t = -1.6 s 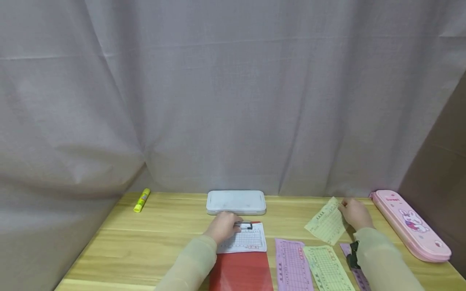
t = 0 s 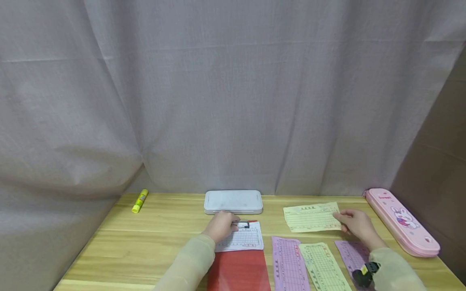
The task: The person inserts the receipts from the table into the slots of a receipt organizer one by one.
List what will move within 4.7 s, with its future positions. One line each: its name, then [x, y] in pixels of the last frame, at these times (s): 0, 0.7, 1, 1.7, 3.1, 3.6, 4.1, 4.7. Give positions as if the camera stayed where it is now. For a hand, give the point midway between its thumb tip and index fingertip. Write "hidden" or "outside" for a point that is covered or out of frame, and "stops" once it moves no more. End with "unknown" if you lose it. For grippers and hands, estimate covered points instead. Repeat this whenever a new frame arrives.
yellow paper receipt: [312, 217] [301, 220] [296, 224] [279, 234] [242, 244] [239, 244] [238, 245] [239, 240]
right hand: [341, 215] [330, 216] [324, 219] [306, 231] [271, 241] [264, 239] stops

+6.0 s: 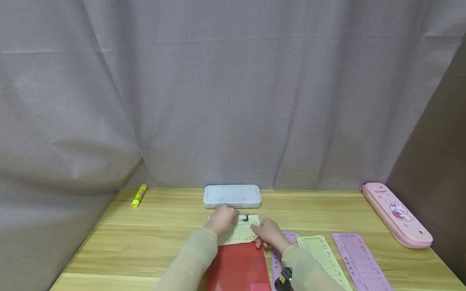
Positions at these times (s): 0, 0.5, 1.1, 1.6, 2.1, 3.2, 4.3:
purple paper receipt: [277, 264] [277, 264] [277, 264] [277, 264] [277, 264] [277, 264] [288, 261]
right hand: [261, 229] [261, 230] [260, 232] [260, 233] [260, 234] [291, 238] [290, 235]

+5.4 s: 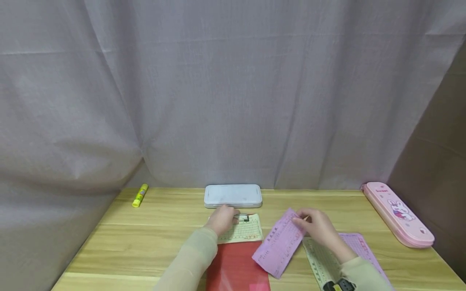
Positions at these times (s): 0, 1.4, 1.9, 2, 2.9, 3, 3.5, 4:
purple paper receipt: [280, 242] [250, 240] [242, 237] [242, 237] [238, 233] stops
right hand: [300, 219] [277, 232] [269, 232] [268, 232] [263, 229] stops

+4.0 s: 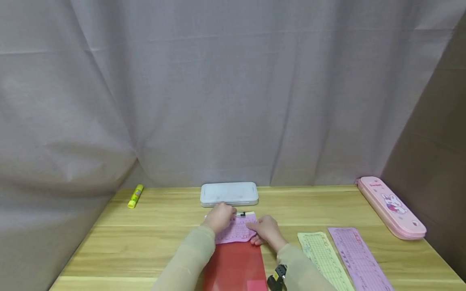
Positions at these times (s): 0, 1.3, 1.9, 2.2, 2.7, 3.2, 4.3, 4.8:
right hand: [257, 227] [257, 225] [255, 226] [256, 225] [255, 225] [259, 227] [310, 232] [325, 235]

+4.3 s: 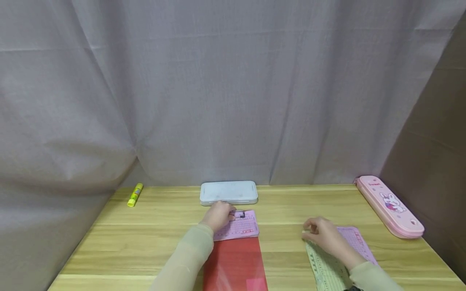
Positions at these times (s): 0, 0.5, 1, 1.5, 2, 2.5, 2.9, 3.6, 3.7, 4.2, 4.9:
yellow paper receipt: [325, 264] [325, 264] [325, 260] [317, 260] [305, 253] [289, 246] [280, 237] [258, 232] [257, 233] [246, 233] [237, 232]
right hand: [309, 231] [324, 234] [323, 235] [322, 233] [323, 231] [313, 228] [307, 227] [285, 225] [283, 226] [272, 228] [263, 228]

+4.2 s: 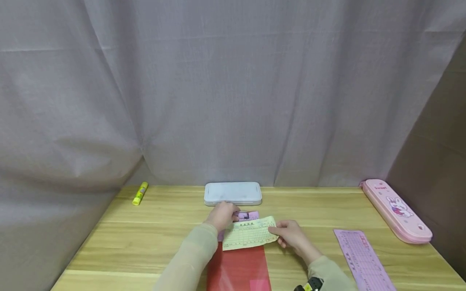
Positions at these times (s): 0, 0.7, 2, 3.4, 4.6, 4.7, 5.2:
yellow paper receipt: [250, 234] [240, 233] [237, 232] [239, 227] stops
right hand: [276, 229] [267, 229] [262, 228] [260, 225] [272, 233] [275, 232] [291, 236]

